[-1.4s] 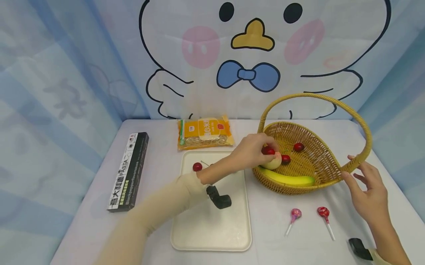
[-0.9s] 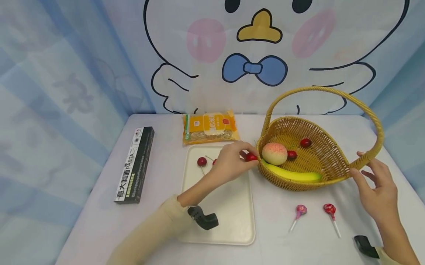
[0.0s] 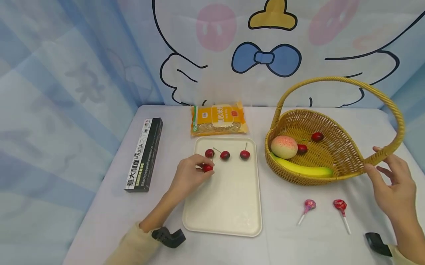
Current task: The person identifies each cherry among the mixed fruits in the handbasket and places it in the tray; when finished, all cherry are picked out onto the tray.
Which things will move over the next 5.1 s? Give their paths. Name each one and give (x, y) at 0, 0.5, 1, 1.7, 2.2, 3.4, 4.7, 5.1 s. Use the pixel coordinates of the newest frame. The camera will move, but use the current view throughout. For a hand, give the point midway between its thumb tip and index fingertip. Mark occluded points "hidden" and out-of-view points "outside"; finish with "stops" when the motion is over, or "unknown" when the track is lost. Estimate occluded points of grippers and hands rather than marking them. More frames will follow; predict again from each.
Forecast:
red cherry: (208, 168) (205, 176) (205, 174) (204, 176) stops
left hand: (215, 169) (213, 177) (217, 173) (252, 159) (281, 151) (331, 137) unknown

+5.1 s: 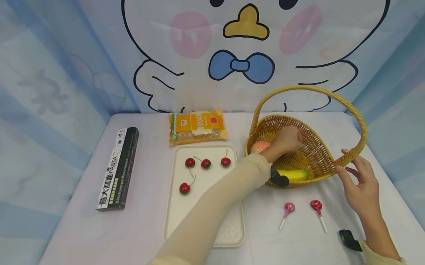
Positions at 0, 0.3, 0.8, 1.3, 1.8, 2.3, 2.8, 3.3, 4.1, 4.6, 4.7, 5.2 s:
red cherry: hidden hidden (302, 138) (297, 144) (276, 153) (246, 161) (220, 173) (207, 178) (207, 186) stops
left hand: (299, 145) (299, 142) (307, 142) (304, 148) (285, 157) (254, 166) (228, 176) (215, 180) (219, 187) (227, 180) (229, 178) (250, 169)

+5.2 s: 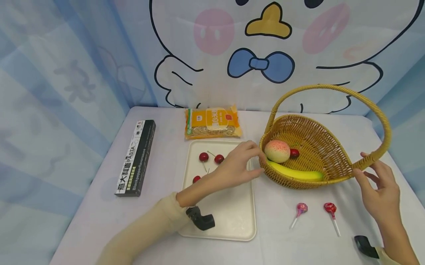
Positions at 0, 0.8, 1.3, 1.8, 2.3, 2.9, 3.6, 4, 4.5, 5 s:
red cherry: (294, 153) (294, 153) hidden hidden hidden hidden (313, 158) (310, 158) (307, 158) (289, 159)
left hand: (264, 167) (302, 157) (312, 157) (330, 143) (330, 144) (320, 166) (319, 161) (317, 162) (313, 162) (294, 162)

